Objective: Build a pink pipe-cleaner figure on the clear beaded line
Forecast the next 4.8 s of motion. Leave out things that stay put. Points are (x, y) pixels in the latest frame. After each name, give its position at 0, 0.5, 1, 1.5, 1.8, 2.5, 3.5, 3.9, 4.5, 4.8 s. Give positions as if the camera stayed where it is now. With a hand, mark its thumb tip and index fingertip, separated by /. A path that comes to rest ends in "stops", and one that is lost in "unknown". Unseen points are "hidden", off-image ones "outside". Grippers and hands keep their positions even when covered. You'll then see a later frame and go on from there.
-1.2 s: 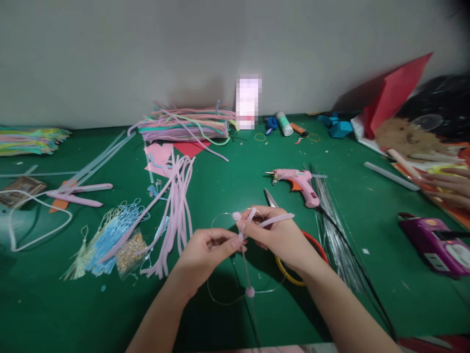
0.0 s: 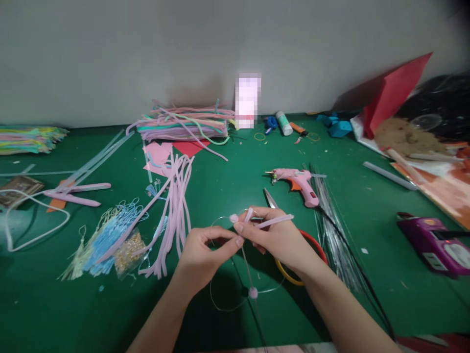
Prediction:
short pink pipe cleaner: (255, 226) (255, 226) (256, 224) (244, 233) (243, 239) (233, 233) (267, 238) (252, 248) (254, 221) (252, 221)
clear looped line frame with pink beads: (246, 264) (245, 265) (243, 261) (236, 263) (240, 266) (239, 268) (240, 239) (243, 242) (247, 231) (248, 227)
left hand: (242, 239)/(243, 246) (242, 239)/(244, 246) (243, 236)/(242, 242) (239, 239)/(238, 245) (243, 245)/(242, 252) (244, 249)/(243, 249) (247, 231)/(254, 233) (245, 237)/(255, 245) (253, 229)/(258, 236) (252, 229)/(256, 234)
right hand: (233, 225)/(237, 231) (231, 227)/(236, 232) (234, 220)/(239, 227) (254, 236)/(244, 222) (250, 237)/(244, 249) (235, 238)/(233, 241) (267, 231)/(260, 233) (262, 233)/(252, 237) (255, 224)/(253, 222) (292, 203)/(271, 204)

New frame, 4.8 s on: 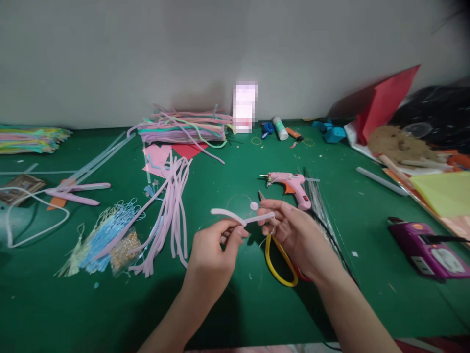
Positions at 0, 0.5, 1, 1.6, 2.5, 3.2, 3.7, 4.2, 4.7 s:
short pink pipe cleaner: (243, 222) (249, 227) (241, 225) (244, 233) (238, 223) (239, 215) (233, 213) (231, 220) (233, 218)
clear looped line frame with pink beads: (239, 227) (244, 235) (244, 237) (240, 253) (233, 245) (231, 237) (228, 241) (225, 244) (226, 238)
left hand: (243, 229)/(248, 235) (246, 230)/(238, 237) (244, 226)/(235, 232) (227, 223)/(227, 216) (219, 212)/(217, 218) (230, 189)/(221, 194) (228, 188)/(220, 197) (232, 187)/(225, 194) (235, 186)/(222, 189)
right hand: (281, 205)/(262, 206) (251, 224)/(245, 224) (242, 221)/(242, 226) (246, 227)/(248, 235) (238, 230)/(238, 230) (242, 209)/(233, 224) (232, 215)/(230, 223) (227, 223)/(227, 231) (233, 217)/(230, 226)

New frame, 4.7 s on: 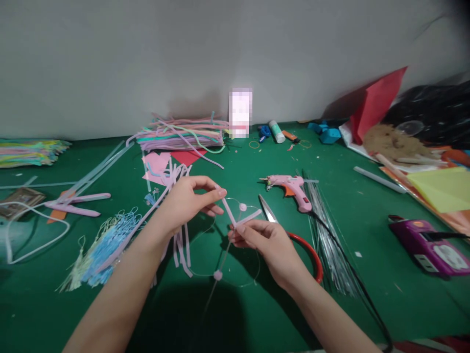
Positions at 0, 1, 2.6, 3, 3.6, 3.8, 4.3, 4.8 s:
pink hot glue gun: (292, 186) (292, 186) (292, 186) (292, 186) (292, 180) (295, 175) (281, 189) (277, 189)
short pink pipe cleaner: (235, 225) (238, 228) (233, 213) (232, 207) (220, 200) (219, 204) (221, 210) (221, 211)
clear looped line frame with pink beads: (228, 245) (235, 251) (219, 222) (215, 225) (207, 202) (207, 207) (210, 212) (210, 213)
left hand: (236, 193)/(222, 196) (236, 197)/(225, 201) (229, 218)/(231, 216) (219, 218)/(228, 208) (214, 202)/(217, 202) (215, 210)/(217, 208) (218, 217)/(217, 214) (217, 217)/(216, 214)
right hand: (234, 224)/(232, 232) (234, 232)/(241, 238) unknown

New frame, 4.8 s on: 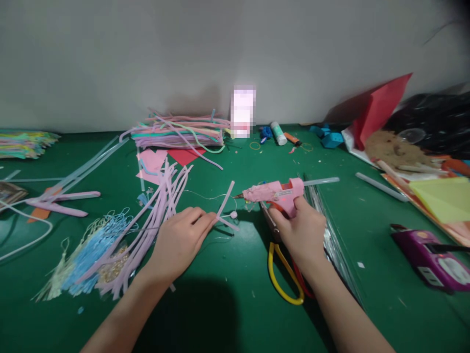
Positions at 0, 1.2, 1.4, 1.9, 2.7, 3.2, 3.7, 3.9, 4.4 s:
pink hot glue gun: (281, 194) (277, 194) (277, 193) (294, 186) stops
left hand: (215, 222)/(214, 219) (214, 223)/(214, 222) (214, 224)/(215, 221) (215, 226)/(217, 222) stops
right hand: (274, 205)/(285, 213) (271, 207)/(282, 215) (274, 204)/(283, 210) (286, 194)/(294, 203) (245, 195)/(244, 201) (246, 193)/(247, 200) (237, 201)/(238, 202) (238, 204)/(242, 209) (251, 188)/(251, 195)

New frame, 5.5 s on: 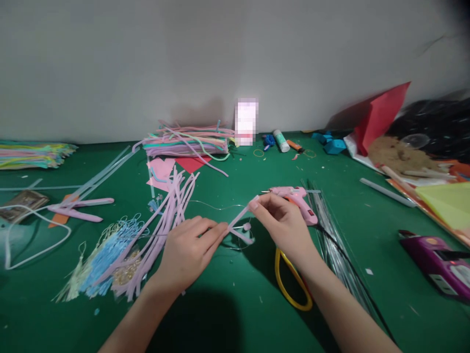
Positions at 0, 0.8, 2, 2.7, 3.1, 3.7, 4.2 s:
right hand: (249, 203)/(250, 212) (250, 202)/(246, 208) (251, 204)/(249, 198) (251, 206)/(248, 199) (262, 196)/(267, 189) (272, 199)/(271, 208) (246, 214)/(244, 203)

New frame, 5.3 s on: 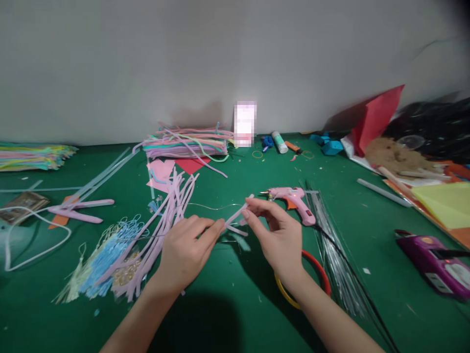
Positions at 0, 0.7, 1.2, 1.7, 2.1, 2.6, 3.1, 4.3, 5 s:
short pink pipe cleaner: (229, 222) (230, 223) (228, 221) (229, 223) (229, 223) (226, 221) (230, 195) (229, 217) (227, 218)
clear looped line frame with pink beads: (216, 227) (216, 228) (215, 225) (215, 227) (215, 227) (214, 224) (200, 234) (221, 244) (219, 245)
left hand: (219, 231)/(224, 224) (220, 230)/(224, 224) (219, 230)/(223, 223) (219, 231)/(223, 224) (220, 231)/(224, 225) (218, 229)/(223, 225) (209, 221)/(216, 231) (227, 222)/(231, 233) (226, 223)/(229, 233)
right hand: (245, 212)/(245, 201) (242, 213)/(244, 206) (242, 215)/(245, 203) (241, 214)/(243, 207) (243, 213)/(243, 213) (249, 212)/(247, 202) (270, 197)/(256, 211) (243, 213)/(245, 197) (243, 212)/(242, 202)

